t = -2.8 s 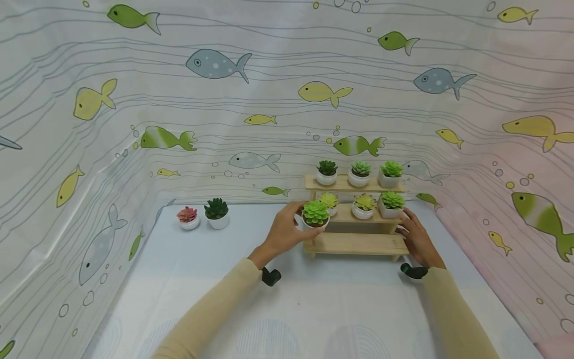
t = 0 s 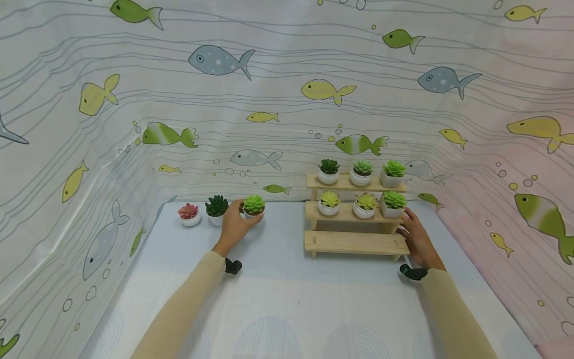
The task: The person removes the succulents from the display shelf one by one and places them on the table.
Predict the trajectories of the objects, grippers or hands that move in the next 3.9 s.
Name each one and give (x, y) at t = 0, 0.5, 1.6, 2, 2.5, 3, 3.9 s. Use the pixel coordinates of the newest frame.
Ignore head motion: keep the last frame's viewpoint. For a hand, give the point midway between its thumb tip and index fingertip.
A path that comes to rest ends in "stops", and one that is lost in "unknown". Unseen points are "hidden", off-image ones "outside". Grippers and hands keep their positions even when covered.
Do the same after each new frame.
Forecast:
left hand: (249, 208) (246, 209) (248, 210) (248, 211) (246, 221) (262, 221) (302, 209)

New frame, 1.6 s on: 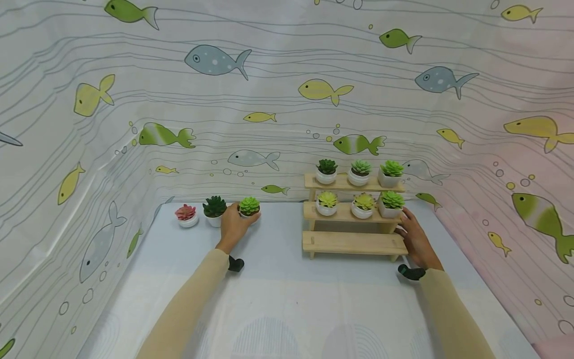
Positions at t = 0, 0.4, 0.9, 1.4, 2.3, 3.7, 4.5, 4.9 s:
left hand: (245, 210) (246, 212) (244, 222) (259, 221) (300, 209) (322, 202) stops

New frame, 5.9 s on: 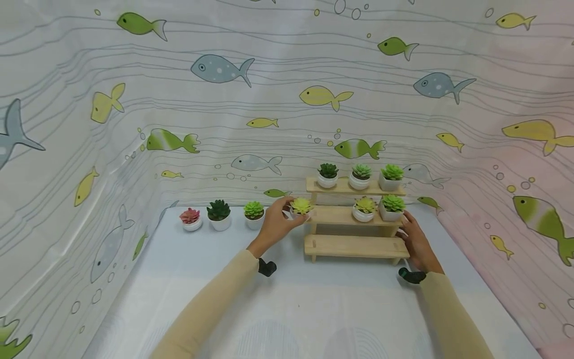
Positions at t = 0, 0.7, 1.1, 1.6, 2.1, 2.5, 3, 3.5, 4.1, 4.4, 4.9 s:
yellow-green succulent in white pot: (300, 208) (284, 215) (273, 220) (260, 224) (245, 228) (232, 230) (215, 233) (201, 236) (185, 241) (180, 242) (176, 244)
left hand: (298, 208) (281, 215) (270, 219) (256, 224) (240, 228) (228, 228) (211, 231) (195, 235) (180, 240) (175, 242) (170, 244)

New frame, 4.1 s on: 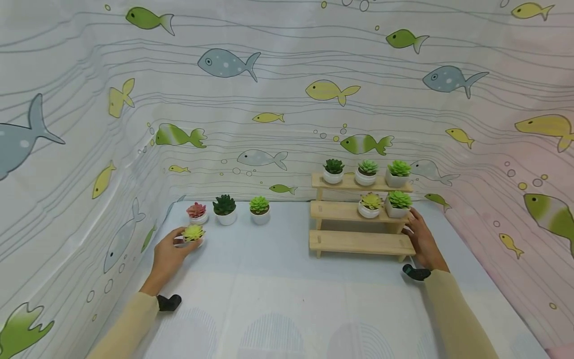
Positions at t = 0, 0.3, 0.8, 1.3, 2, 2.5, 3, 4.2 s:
yellow-green succulent in white pot: (192, 235) (187, 237) (183, 238) stops
left hand: (186, 235) (182, 237) (177, 239) (175, 240) (182, 220) (214, 211) (252, 207) (308, 208)

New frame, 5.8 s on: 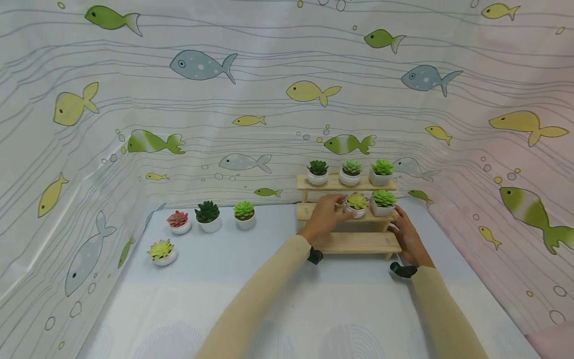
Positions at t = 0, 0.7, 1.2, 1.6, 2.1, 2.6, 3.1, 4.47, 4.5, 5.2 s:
red-tipped yellow succulent in white pot: (355, 205) (355, 204) (354, 206) (353, 209) (340, 209) (324, 213) (306, 215) (268, 229) (267, 229) (242, 236)
left hand: (347, 205) (352, 204) (351, 206) (350, 207) (337, 210) (321, 213) (304, 215) (264, 228) (263, 229) (236, 235)

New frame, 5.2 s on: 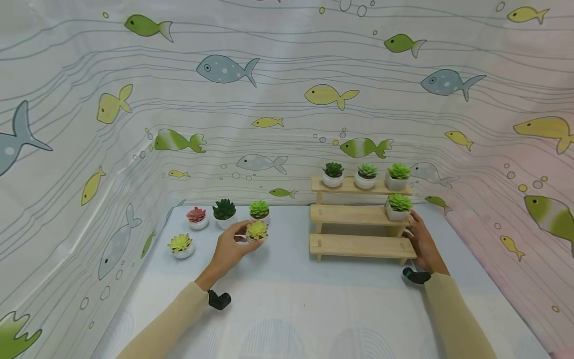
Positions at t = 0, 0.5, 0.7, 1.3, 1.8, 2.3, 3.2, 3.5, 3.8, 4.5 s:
red-tipped yellow succulent in white pot: (257, 233) (239, 238) (233, 238) (220, 242) (217, 244) stops
left hand: (251, 232) (234, 237) (228, 237) (215, 241) (212, 243) (210, 246) (214, 240) (218, 235) (228, 230) (267, 221)

